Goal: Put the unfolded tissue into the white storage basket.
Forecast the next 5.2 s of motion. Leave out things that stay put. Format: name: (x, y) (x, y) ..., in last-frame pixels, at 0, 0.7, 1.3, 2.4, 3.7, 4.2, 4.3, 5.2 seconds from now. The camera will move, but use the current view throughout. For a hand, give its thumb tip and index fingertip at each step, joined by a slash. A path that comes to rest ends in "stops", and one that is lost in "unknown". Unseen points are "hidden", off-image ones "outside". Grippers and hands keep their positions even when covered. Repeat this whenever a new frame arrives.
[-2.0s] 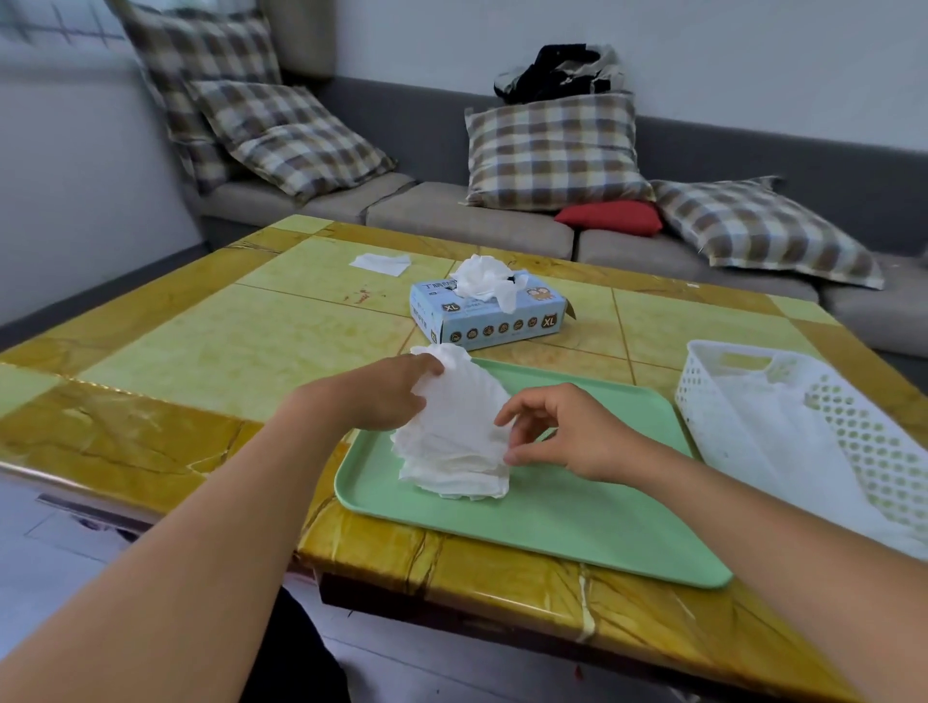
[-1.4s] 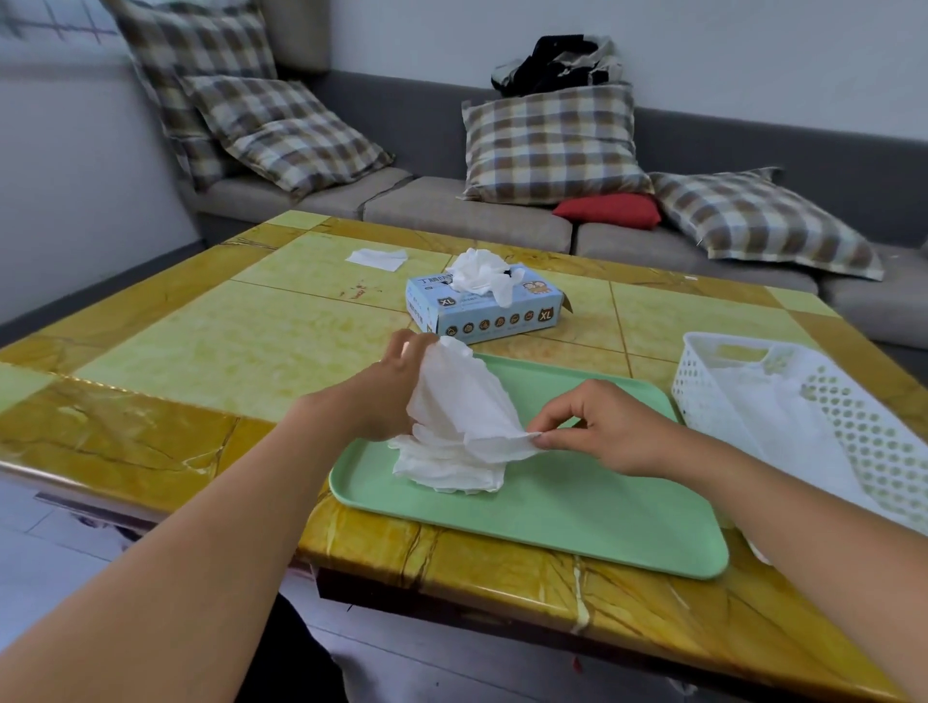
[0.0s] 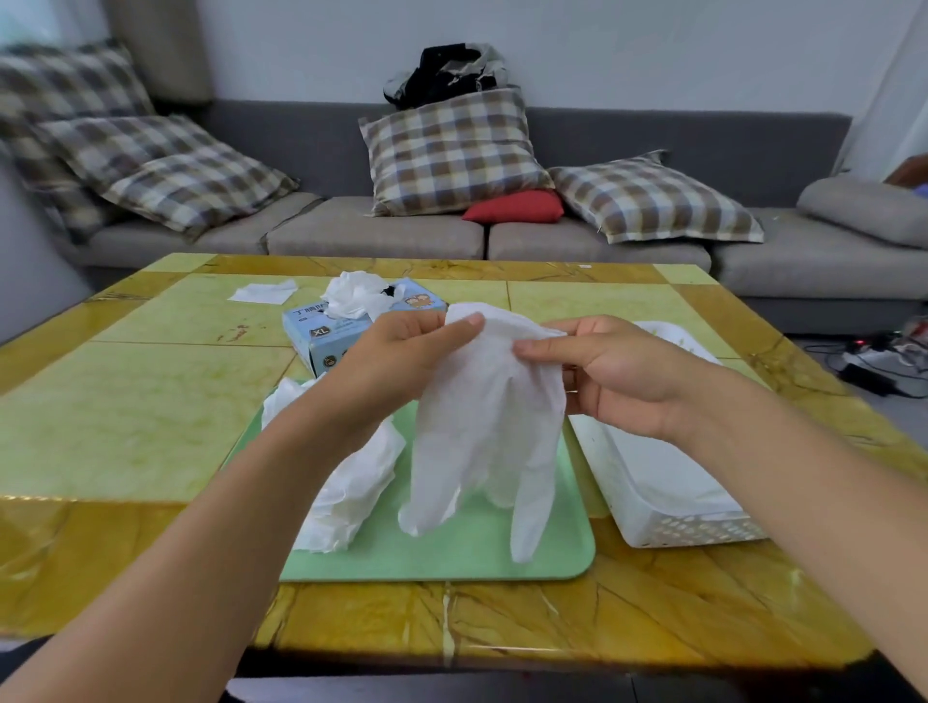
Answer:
white disposable glove: (486, 420) (467, 408) (480, 493) (462, 524) stops
white disposable glove: (348, 464) (348, 464) (348, 464) (274, 451) (426, 451) (465, 412) (453, 421) (457, 350)
left hand: (480, 322)/(480, 357) (463, 447)/(468, 439) (470, 490)/(452, 471) (278, 405)/(304, 371) (349, 470)/(347, 434) (472, 348)/(470, 350) (462, 344)/(457, 352) (444, 339)/(460, 326)
right hand: (514, 352)/(497, 355) (509, 440)/(493, 438) (483, 480)/(476, 452) (345, 422)/(349, 431) (457, 353)/(445, 367) (494, 351)/(477, 339) (494, 383)/(475, 365) (497, 346)/(486, 340)

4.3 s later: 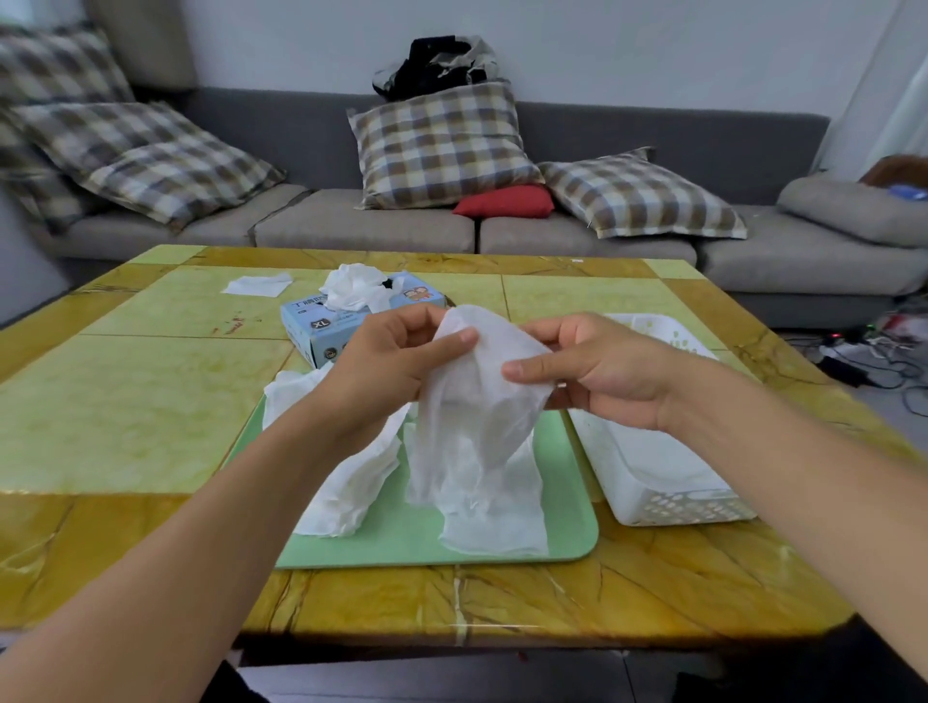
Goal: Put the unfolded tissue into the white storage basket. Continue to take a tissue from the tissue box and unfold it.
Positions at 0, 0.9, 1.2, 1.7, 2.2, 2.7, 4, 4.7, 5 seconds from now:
white disposable glove: (497, 510) (497, 510) (497, 510) (492, 500) (488, 490) (483, 480) (760, 352) (662, 358) (682, 409)
white disposable glove: (476, 406) (475, 337) (485, 438) (488, 460) (481, 473) (486, 464) (802, 334) (690, 347) (712, 398)
left hand: (473, 334)/(469, 341) (454, 329)/(470, 316) (465, 486)/(480, 484) (444, 514)/(475, 509) (464, 514)/(460, 458) (484, 520)/(471, 521) (751, 238)/(741, 259) (657, 410)/(651, 401) (643, 460)/(662, 463)
right hand: (506, 371)/(484, 355) (504, 336)/(494, 330) (531, 463)/(506, 484) (549, 499)/(510, 502) (495, 461)/(459, 413) (524, 528)/(503, 530) (790, 244)/(757, 234) (705, 409)/(698, 399) (725, 472)/(705, 466)

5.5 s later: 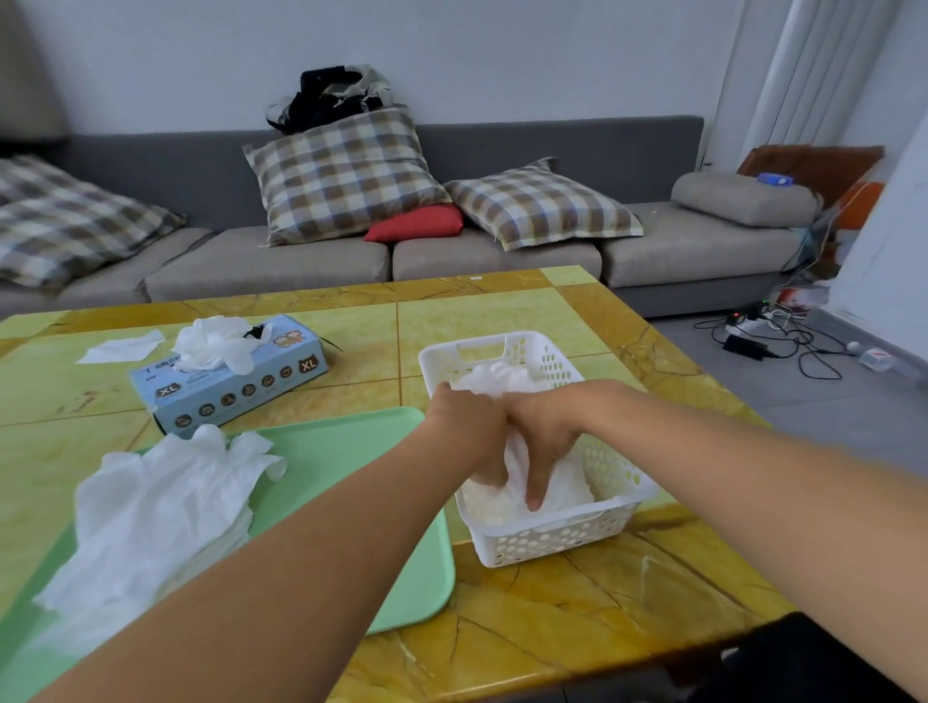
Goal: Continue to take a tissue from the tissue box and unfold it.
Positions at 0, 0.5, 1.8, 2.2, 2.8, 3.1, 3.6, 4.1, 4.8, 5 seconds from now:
white disposable glove: (516, 449) (495, 410) stops
white disposable glove: (160, 515) (160, 515) (184, 471) (250, 497) (223, 516) (266, 525) (279, 471) (307, 557) (332, 538) (330, 540)
left hand: (507, 473)/(493, 431) (291, 439)/(288, 432) (213, 410)/(229, 390) (281, 406)/(298, 404) (269, 409)/(288, 414) (297, 444)/(289, 470) (298, 501)/(307, 485) (330, 506)/(312, 504) (333, 548)/(323, 474) (335, 552)/(329, 472)
right hand: (531, 507)/(478, 414) (287, 473)/(279, 447) (229, 352)/(204, 378) (312, 426)/(302, 428) (300, 419)/(286, 426) (317, 463)/(317, 451) (343, 484)/(333, 485) (347, 483)/(352, 490) (363, 447)/(362, 423) (371, 464)/(374, 451)

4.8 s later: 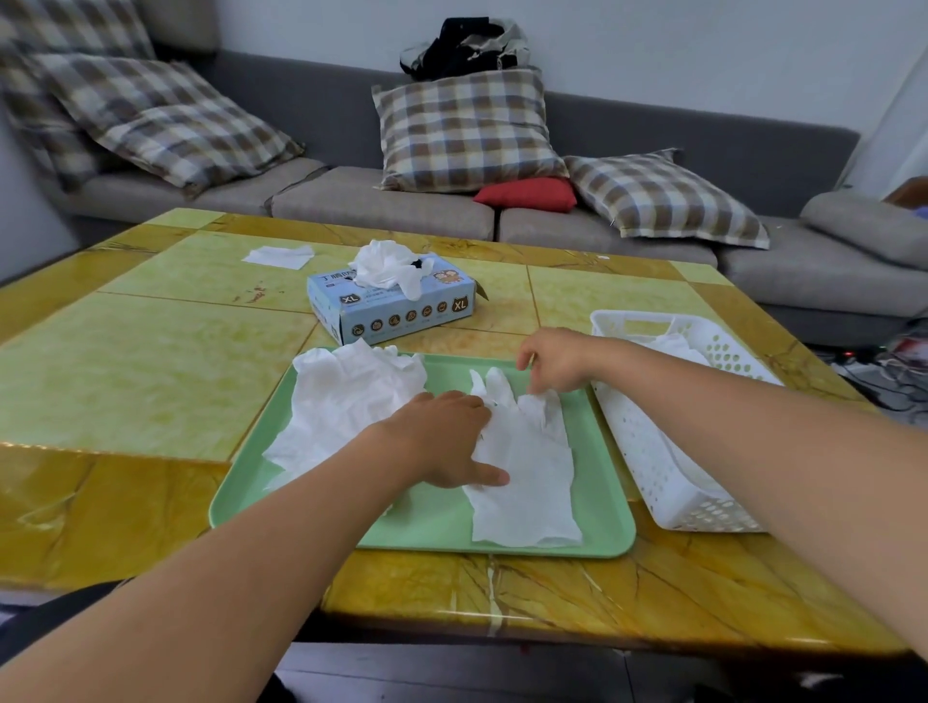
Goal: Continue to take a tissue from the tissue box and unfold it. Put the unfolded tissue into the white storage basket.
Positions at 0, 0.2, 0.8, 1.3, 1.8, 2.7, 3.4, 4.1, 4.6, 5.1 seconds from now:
white disposable glove: (522, 464) (524, 465) (524, 468) (517, 500) (517, 500) (517, 500) (517, 500) (517, 500) hidden hidden
white disposable glove: (345, 403) (345, 403) (345, 403) (333, 426) (353, 413) (552, 404) (532, 458) (535, 413) (533, 440) (530, 480)
left hand: (509, 474)/(488, 407) (512, 478)/(495, 407) (510, 449)/(493, 380) (327, 388)/(333, 371) (313, 427)/(354, 361) (534, 340)/(538, 357) (522, 379)/(526, 388) (502, 450)/(507, 442) (507, 516)/(513, 509) (491, 479)/(473, 457)
right hand: (525, 391)/(519, 370) (533, 408)/(533, 397) (544, 395)/(537, 374) (347, 463)/(350, 455) (407, 364)/(396, 379) (607, 284)/(523, 340) (550, 388)/(545, 395) (563, 446)/(567, 451) (597, 472)/(586, 484) (517, 445)/(500, 447)

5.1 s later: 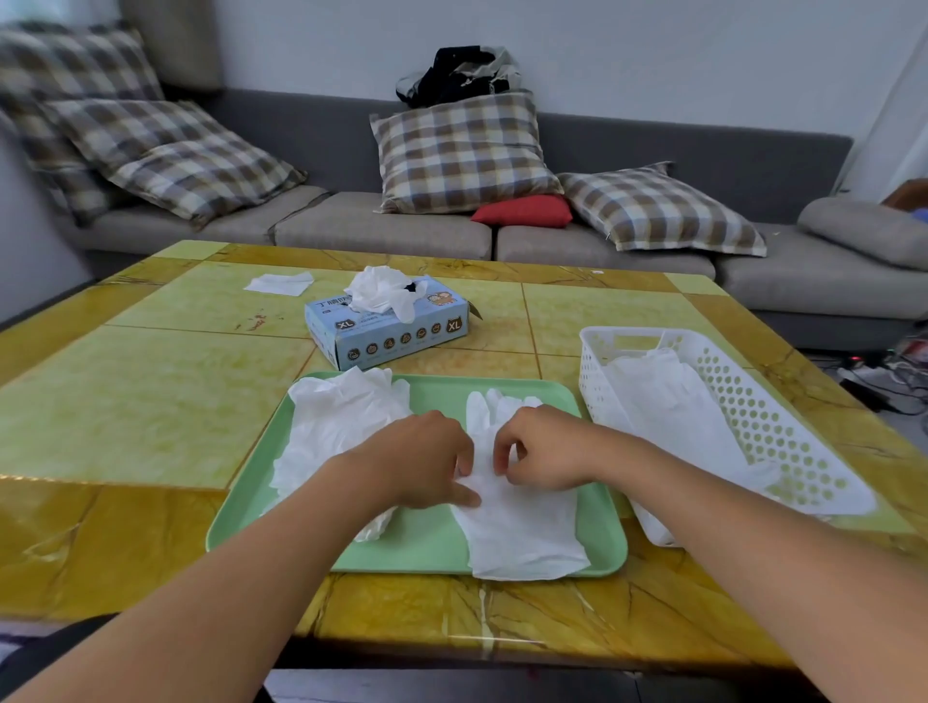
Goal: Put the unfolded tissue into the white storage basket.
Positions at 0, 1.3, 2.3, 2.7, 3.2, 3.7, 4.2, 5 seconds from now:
white disposable glove: hidden hidden hidden hidden (507, 485) (525, 440) (527, 396) (754, 354)
white disposable glove: (519, 500) (514, 482) (508, 488) (502, 480) (509, 471) (525, 434) (527, 389) (750, 347)
left hand: (481, 499)/(465, 478) (477, 491)/(475, 436) (505, 464)/(502, 434) (494, 466)/(466, 416) (492, 524)/(497, 527) (541, 407)/(528, 399) (551, 299)/(540, 283) (741, 207)/(726, 189)
right hand: (507, 464)/(492, 466) (465, 429)/(492, 412) (545, 471)/(514, 463) (554, 519)/(502, 487) (535, 550)/(517, 533) (543, 409)/(546, 420) (567, 335)/(549, 318) (803, 209)/(786, 208)

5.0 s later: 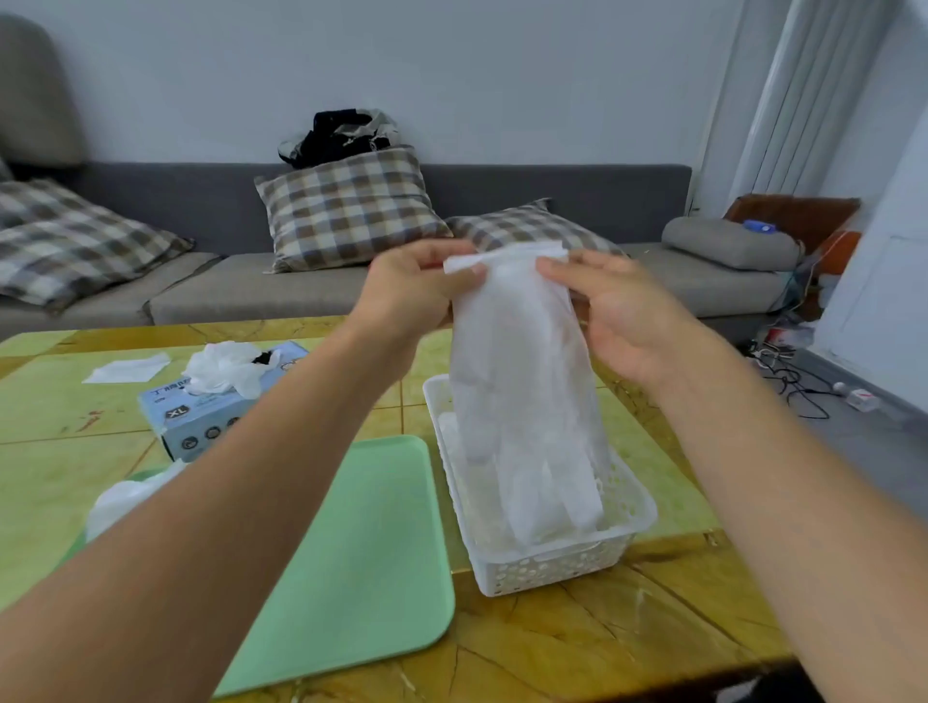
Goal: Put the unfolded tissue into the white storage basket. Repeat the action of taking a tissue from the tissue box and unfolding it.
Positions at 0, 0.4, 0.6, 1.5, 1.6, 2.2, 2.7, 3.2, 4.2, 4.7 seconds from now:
white disposable glove: (522, 399) (518, 360) (510, 415) hidden hidden hidden hidden hidden hidden hidden
white disposable glove: (522, 391) (518, 357) (510, 409) (522, 476) (523, 475) (506, 457) (474, 455) (474, 455) hidden hidden
white disposable glove: (152, 539) (152, 539) (152, 539) (152, 539) (152, 539) (152, 539) (148, 561) (172, 516) (281, 484) (304, 519)
left hand: (486, 268)/(477, 251) (501, 357)/(503, 335) (508, 473)/(516, 455) (509, 507)/(500, 486) (511, 508)/(501, 482) (522, 487)/(499, 447) (133, 510)/(139, 481) (108, 568)/(94, 490) (274, 471)/(300, 479) (267, 469)/(283, 479)
right hand: (533, 265)/(528, 263) (549, 371)/(546, 361) (562, 470)/(558, 465) (506, 484)/(490, 414) (504, 485)/(494, 391) (533, 515)/(517, 495) (137, 568)/(165, 519) (204, 472)/(196, 494) (240, 424)/(237, 460) (323, 441)/(310, 462)

